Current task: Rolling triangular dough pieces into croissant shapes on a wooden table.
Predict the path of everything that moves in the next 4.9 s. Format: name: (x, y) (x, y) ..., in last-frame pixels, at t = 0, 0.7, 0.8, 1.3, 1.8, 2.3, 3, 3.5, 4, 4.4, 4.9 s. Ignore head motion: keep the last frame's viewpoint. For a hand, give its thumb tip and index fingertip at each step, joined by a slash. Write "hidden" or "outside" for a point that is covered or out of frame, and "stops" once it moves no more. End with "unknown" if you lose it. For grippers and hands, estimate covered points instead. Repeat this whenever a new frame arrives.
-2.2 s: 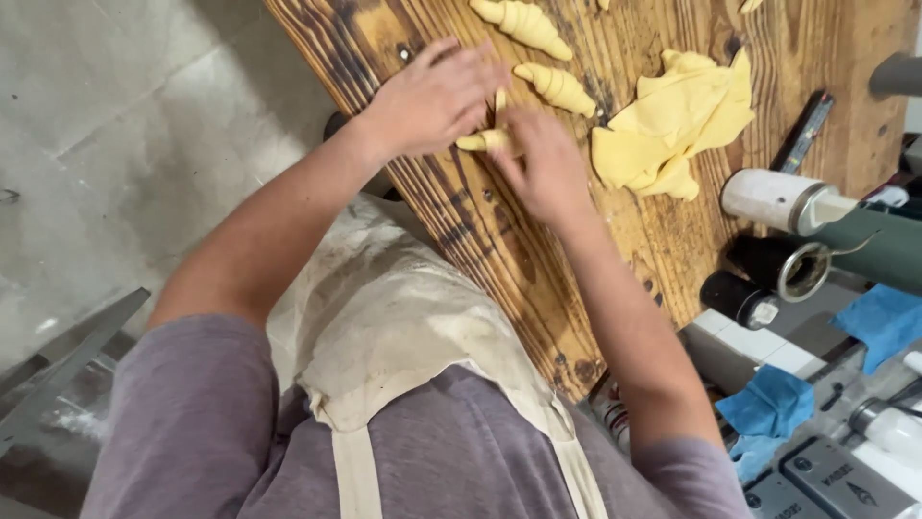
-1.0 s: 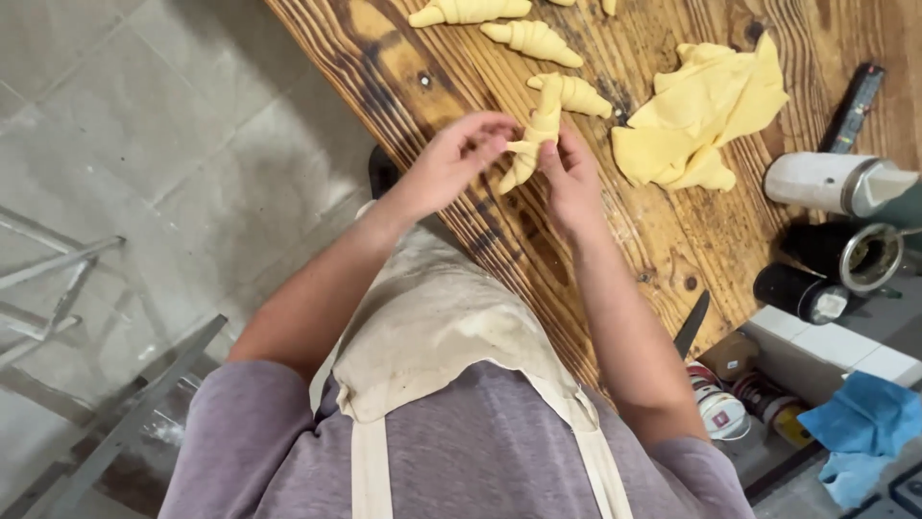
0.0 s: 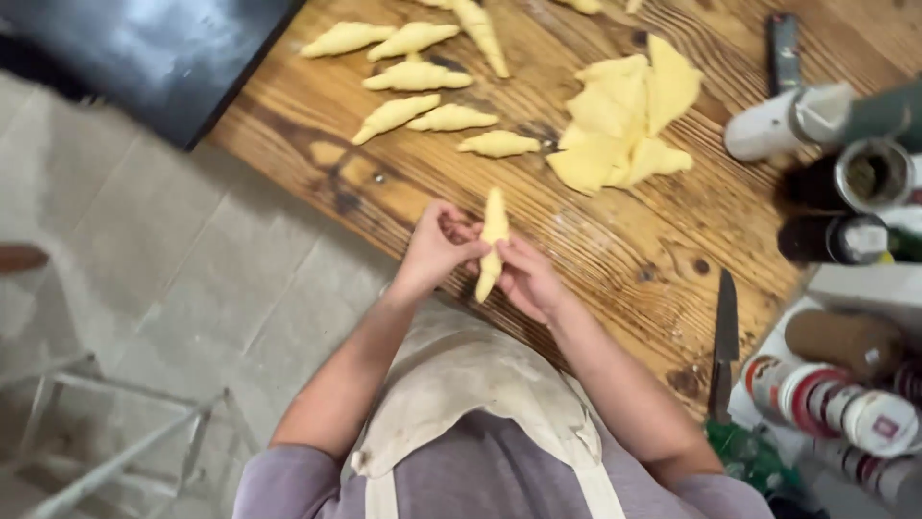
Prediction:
yellow croissant dough piece: (586, 163) (586, 163) (586, 163) (579, 166) (608, 169) (597, 210) (563, 259) (610, 280) (554, 229) (540, 219) (532, 232)
left hand: (487, 247)/(459, 219) (355, 239)/(361, 240) (366, 234)/(371, 235) (562, 181)/(555, 139) (621, 166)/(612, 151) (585, 219)/(595, 207) (520, 276)/(531, 266) (471, 281)/(479, 282) (520, 162)/(526, 140) (533, 274)/(533, 260) (501, 287)/(507, 286)
right hand: (490, 234)/(477, 224) (621, 84)/(621, 71) (621, 128)/(628, 105) (600, 160)/(602, 148) (595, 186)/(615, 156) (633, 223)/(628, 176) (622, 226)/(618, 225) (702, 251)/(691, 249) (594, 311)/(606, 298) (549, 274)/(548, 265) (532, 290)/(544, 288)

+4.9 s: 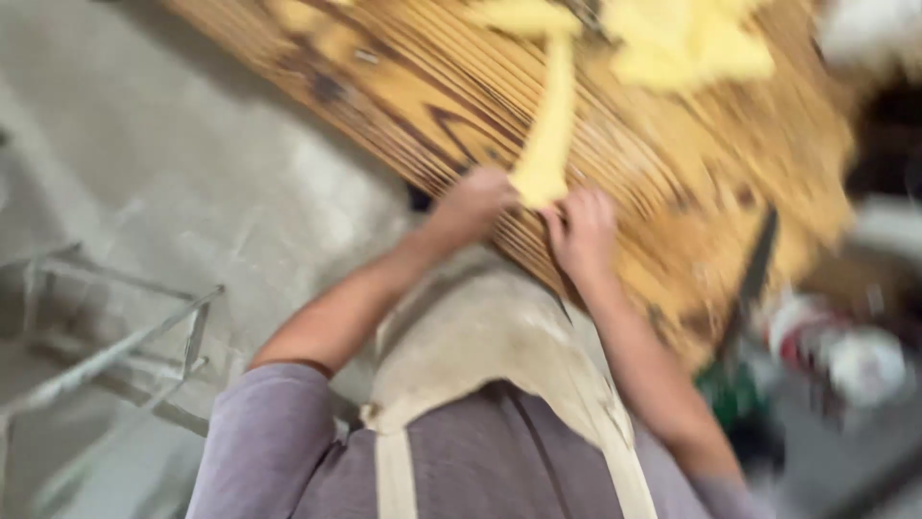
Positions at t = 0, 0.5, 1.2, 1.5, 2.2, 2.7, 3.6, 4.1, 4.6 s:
yellow croissant dough piece: (549, 137) (541, 128) (541, 163) (534, 132) (531, 139) (552, 183) (571, 110) (559, 130) (532, 109)
left hand: (507, 201)/(513, 200) (516, 205)/(521, 157) (533, 149)/(561, 115) (519, 73)/(541, 56) (528, 82)/(544, 44) (536, 141)/(567, 107) (544, 120)/(549, 93) (539, 120)/(537, 113) (524, 119)/(501, 90)
right hand: (541, 207)/(555, 205) (524, 204)/(544, 158) (526, 230)/(531, 193) (511, 145)/(548, 88) (515, 110)/(566, 54) (527, 214)/(544, 177) (583, 109)/(571, 100) (575, 143)/(562, 124) (526, 112)/(525, 88)

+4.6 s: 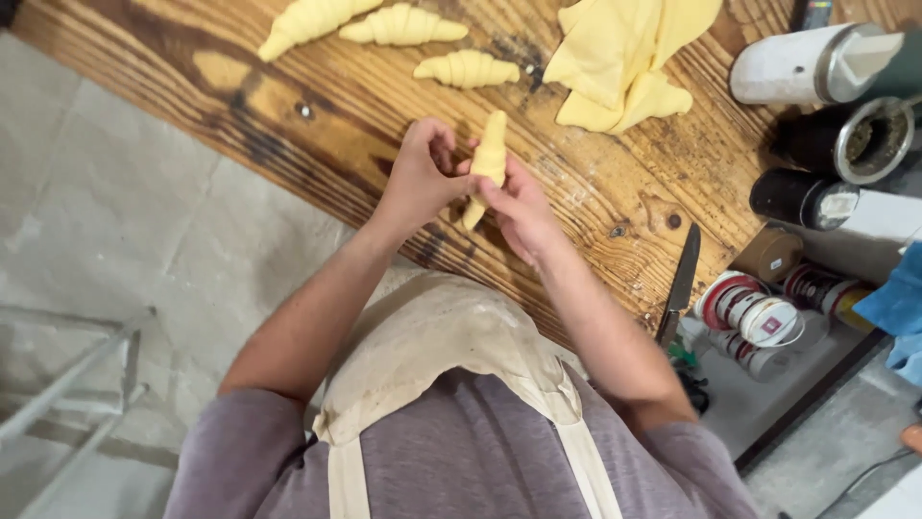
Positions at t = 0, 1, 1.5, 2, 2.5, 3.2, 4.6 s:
yellow croissant dough piece: (596, 55) (603, 30) (601, 67) (718, 26) (574, 183) (548, 233) (536, 206)
left hand: (481, 177)/(456, 147) (413, 129)/(416, 139) (597, 91)/(579, 56) outside (509, 207)/(515, 213) (514, 135)/(518, 98) (524, 174)/(516, 131)
right hand: (483, 172)/(480, 142) (581, 82)/(553, 61) (598, 46)/(580, 41) (689, 48)/(703, 9) (627, 139)/(597, 166) (562, 292)/(545, 282) (548, 189)/(585, 153)

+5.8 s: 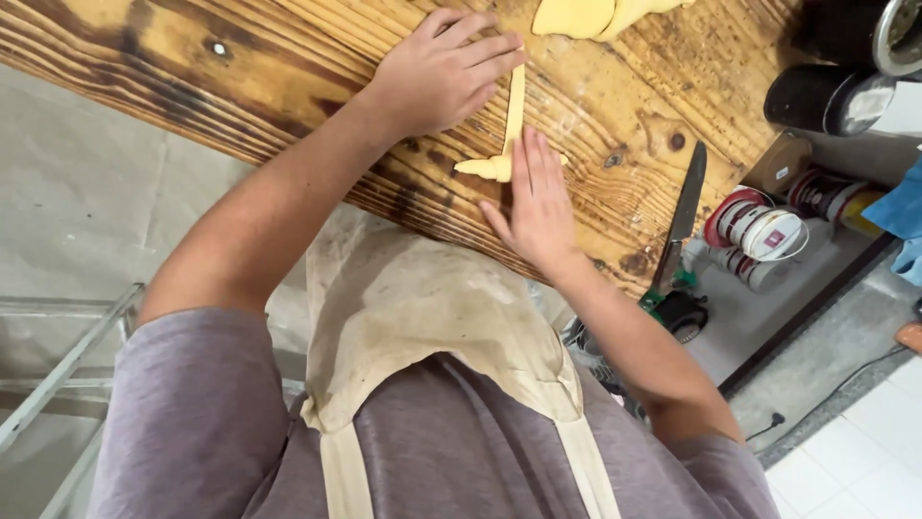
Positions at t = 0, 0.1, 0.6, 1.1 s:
yellow croissant dough piece: (510, 156) (504, 131) (507, 84) (540, 94)
left hand: (503, 84)/(530, 49) (505, 63)/(524, 22) (515, 88)/(533, 36) (498, 78)/(518, 60)
right hand: (494, 181)/(518, 129) (478, 114)/(535, 52) (537, 99)/(519, 72) (555, 103)/(535, 84)

